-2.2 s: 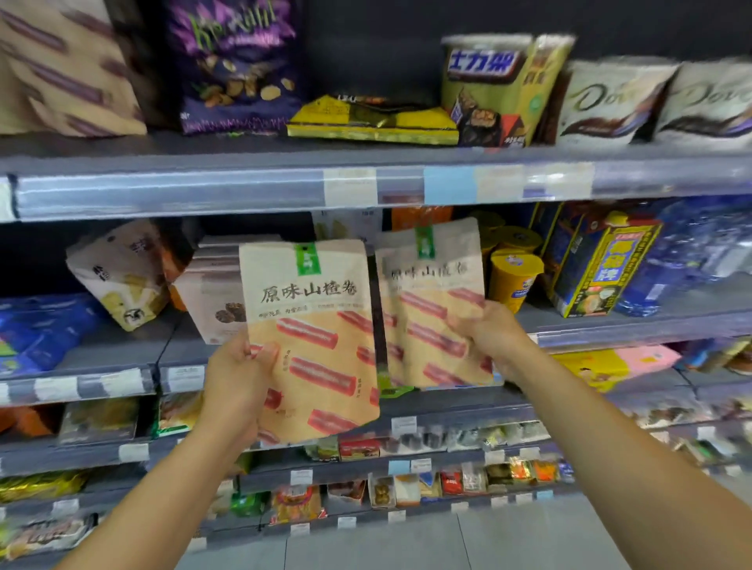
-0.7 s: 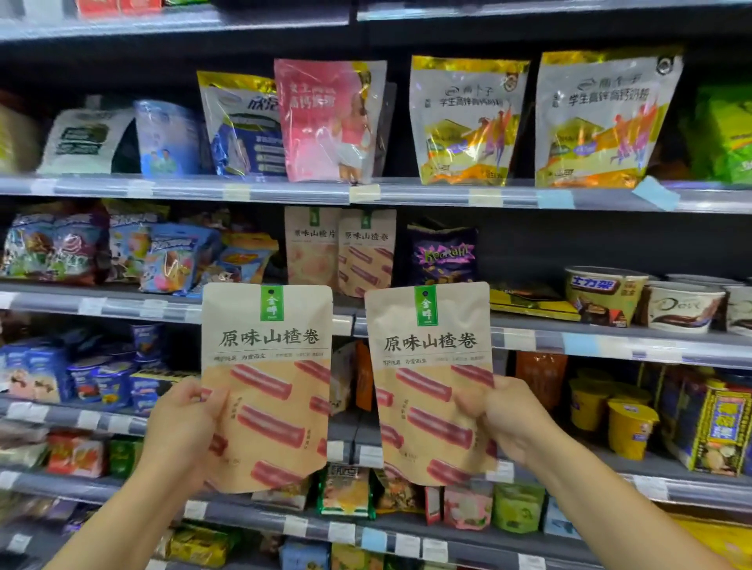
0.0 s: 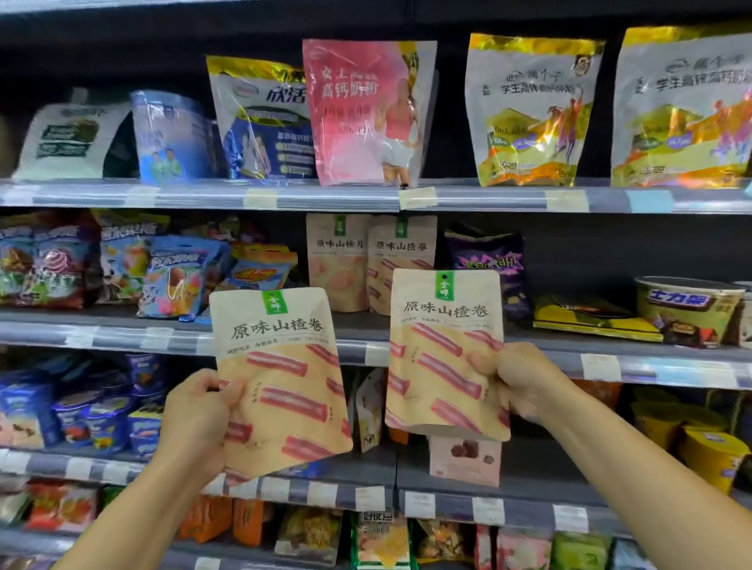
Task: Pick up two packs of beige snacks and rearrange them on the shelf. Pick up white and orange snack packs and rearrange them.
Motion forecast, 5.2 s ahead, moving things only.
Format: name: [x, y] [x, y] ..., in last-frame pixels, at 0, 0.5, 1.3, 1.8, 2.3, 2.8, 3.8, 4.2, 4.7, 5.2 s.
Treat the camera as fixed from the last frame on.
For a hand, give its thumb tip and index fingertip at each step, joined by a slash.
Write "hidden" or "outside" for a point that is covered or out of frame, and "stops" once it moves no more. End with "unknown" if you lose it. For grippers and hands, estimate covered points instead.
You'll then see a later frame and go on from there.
beige hawthorn roll pouch: [282, 383] [280, 340] [270, 308] [334, 301] [381, 276] [393, 274] stops
beige hawthorn roll pouch: [448, 353] [413, 289] [395, 270] [402, 267] hidden hidden hidden hidden hidden hidden
left hand: [238, 376]/[233, 394] [233, 342]/[235, 350] [237, 309]/[237, 317] [305, 297]/[300, 303] [352, 276]/[349, 280] [368, 277]/[367, 279] [367, 298]/[351, 290] [358, 347]/[354, 335] [324, 465]/[322, 414] [307, 526]/[315, 467]
right hand: [466, 359]/[460, 351] [428, 298]/[425, 293] [407, 282]/[417, 277] [433, 304]/[446, 296] [429, 340]/[446, 342] [430, 339]/[446, 340] [430, 338]/[447, 340] [431, 350]/[447, 324] [394, 460]/[415, 415] [364, 516]/[388, 458]

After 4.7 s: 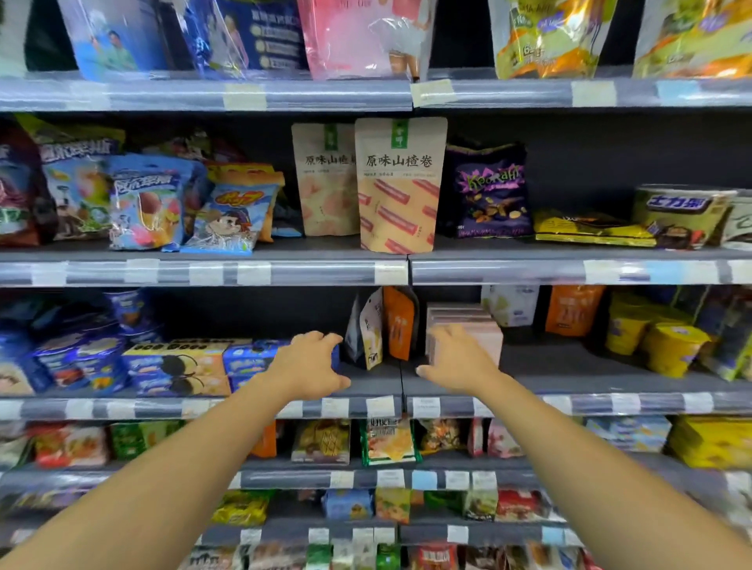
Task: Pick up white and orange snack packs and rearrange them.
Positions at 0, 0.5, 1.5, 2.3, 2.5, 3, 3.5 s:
white cheese snack pouch: [371, 329] [371, 329] [370, 329] [355, 344] [352, 373] [380, 436] [496, 432]
orange snack pouch: [398, 322] [398, 322] [401, 325] [394, 336] [406, 362] [519, 434] [637, 441]
left hand: [349, 378]/[338, 334] [339, 431]/[336, 382] [375, 342]/[370, 354] [344, 359]/[350, 376] [336, 390]/[339, 407] [347, 446]/[357, 461] [460, 434]/[465, 427]
right hand: [415, 368]/[429, 328] [391, 418]/[407, 368] [398, 332]/[405, 336] [409, 348]/[406, 362] [419, 360]/[425, 382] [547, 416]/[548, 441] [679, 431]/[666, 444]

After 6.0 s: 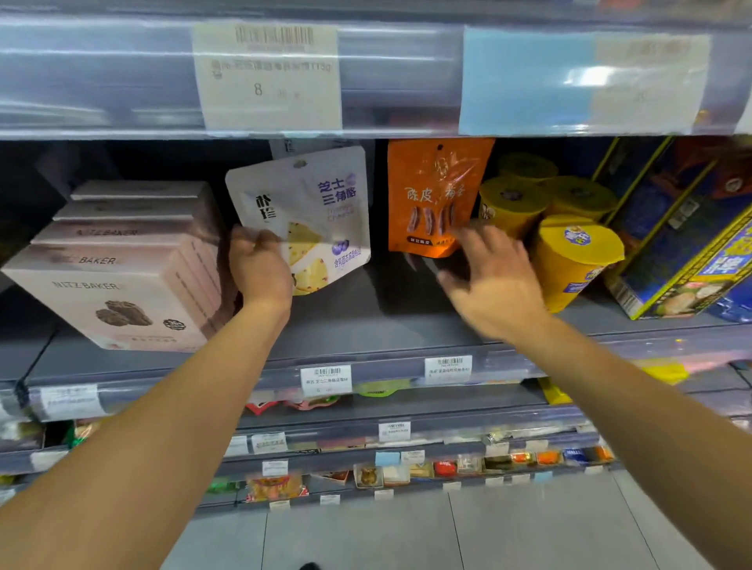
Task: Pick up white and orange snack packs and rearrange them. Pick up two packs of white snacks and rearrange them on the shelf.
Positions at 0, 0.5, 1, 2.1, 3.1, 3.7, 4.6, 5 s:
white cheese snack pouch: [303, 220] [315, 203] [324, 190] stops
white cheese snack pouch: [79, 187] [79, 187] [79, 187] [79, 187] [79, 187] [85, 210] [62, 224] outside
right hand: [441, 272]/[455, 235] [417, 324]/[428, 289] [419, 321]/[431, 296] [323, 426]/[348, 352] outside outside/[78, 242] [16, 214]/[31, 234] outside

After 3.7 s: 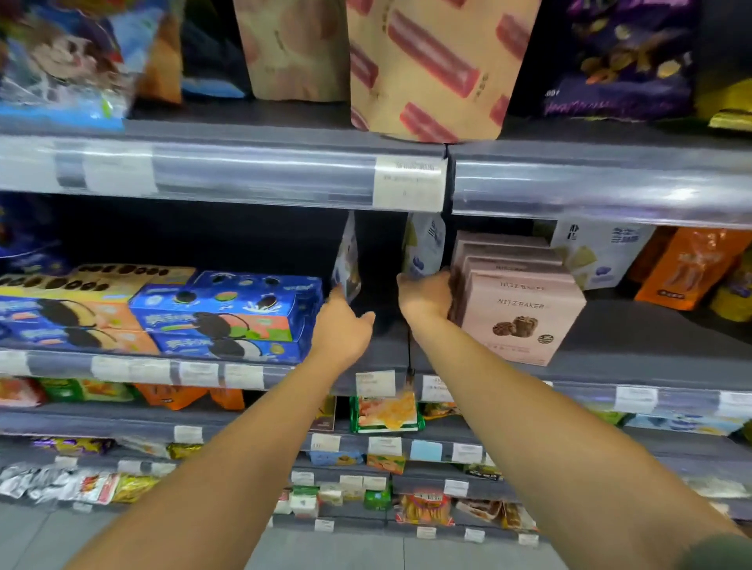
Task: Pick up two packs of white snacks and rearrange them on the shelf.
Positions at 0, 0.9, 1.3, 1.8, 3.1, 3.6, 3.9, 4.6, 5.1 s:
white cheese snack pouch: [347, 259] [352, 255] [359, 295] [503, 544] outside outside outside [707, 269] outside
white cheese snack pouch: [424, 249] [398, 257] [404, 279] [562, 434] outside outside [740, 356] outside [726, 317]
left hand: [369, 311]/[342, 285] [347, 274]/[348, 281] [346, 309]/[355, 326] [430, 488]/[419, 472] outside/[738, 398] [638, 287]/[634, 282] [613, 289]/[628, 278] [578, 272]/[572, 259] [624, 359]/[600, 340]
right hand: [400, 273]/[434, 272] [410, 250]/[400, 263] [428, 295]/[409, 313] [668, 481]/[631, 492] outside outside outside outside outside

